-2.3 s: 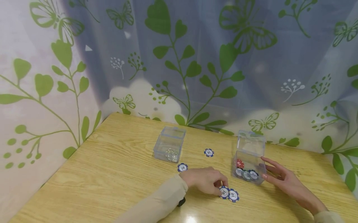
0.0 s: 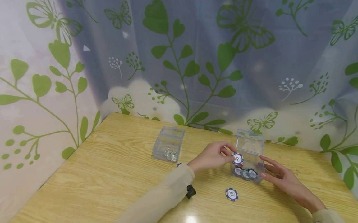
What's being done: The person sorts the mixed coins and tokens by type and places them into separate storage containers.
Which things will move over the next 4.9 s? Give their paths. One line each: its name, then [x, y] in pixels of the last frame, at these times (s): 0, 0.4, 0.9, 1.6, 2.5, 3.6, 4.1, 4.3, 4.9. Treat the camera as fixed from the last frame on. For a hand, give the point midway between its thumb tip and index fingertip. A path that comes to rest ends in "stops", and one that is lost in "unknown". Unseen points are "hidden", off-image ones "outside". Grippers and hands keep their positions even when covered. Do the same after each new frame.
blue and white poker chip: [238, 159] [242, 154] [247, 158] [247, 161] [240, 172] stops
left hand: [233, 154] [237, 151] [242, 154] [242, 156] [241, 158] [229, 194] [227, 195] [231, 193] [227, 195]

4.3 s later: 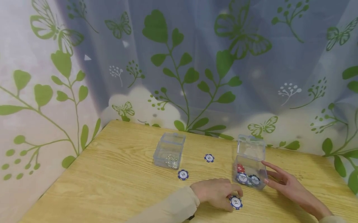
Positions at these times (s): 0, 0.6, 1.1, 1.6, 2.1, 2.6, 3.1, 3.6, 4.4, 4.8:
blue and white poker chip: [236, 203] [232, 206] [233, 205] [234, 204] [234, 203] [233, 200] [237, 182] [241, 168] [248, 166] [250, 166]
left hand: [234, 199] [230, 202] [229, 202] [231, 201] [229, 195] [230, 192] [233, 176] [237, 163] [243, 162] [245, 161]

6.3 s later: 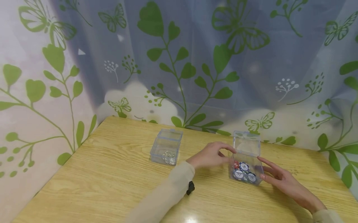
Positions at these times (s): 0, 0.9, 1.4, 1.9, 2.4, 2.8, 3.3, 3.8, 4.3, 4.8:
blue and white poker chip: [206, 154] [207, 154] [206, 155] [207, 157] [208, 156] [210, 150] [215, 146] [224, 148] [237, 154] [245, 159]
left hand: [231, 154] [206, 152] [205, 154] [207, 156] [208, 155] [210, 150] [216, 146] [223, 148] [235, 153] [244, 158]

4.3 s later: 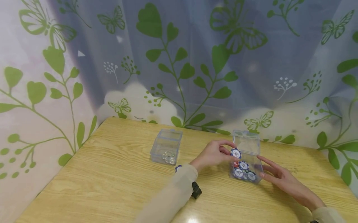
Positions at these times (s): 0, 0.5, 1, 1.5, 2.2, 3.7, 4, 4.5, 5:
blue and white poker chip: [236, 153] [245, 158] [248, 164] [250, 167] stops
blue and white poker chip: [178, 168] [178, 168] [178, 168] [178, 168] hidden [181, 169] [181, 169] [183, 171] [187, 171]
left hand: [235, 152] [244, 157] [244, 160] [243, 159] [230, 159] [183, 167] [182, 168] [184, 170] [187, 167]

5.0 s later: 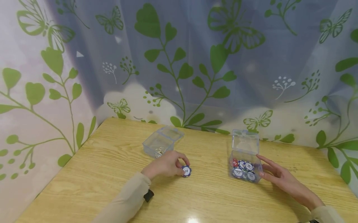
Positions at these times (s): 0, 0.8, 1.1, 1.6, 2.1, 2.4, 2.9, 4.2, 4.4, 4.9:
blue and white poker chip: [186, 171] [198, 164] [205, 162] [217, 159] [227, 161] [234, 161] [241, 160] [239, 163] stops
left hand: [186, 167] [197, 161] [203, 158] [215, 155] [224, 156] [230, 157] [237, 155] [240, 156] [238, 154] [236, 156]

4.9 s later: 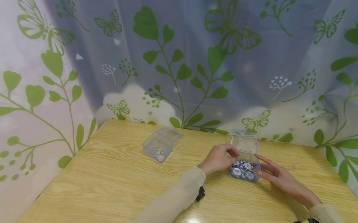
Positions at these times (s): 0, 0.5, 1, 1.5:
left hand: [235, 155] [229, 153] [206, 156] [165, 154]

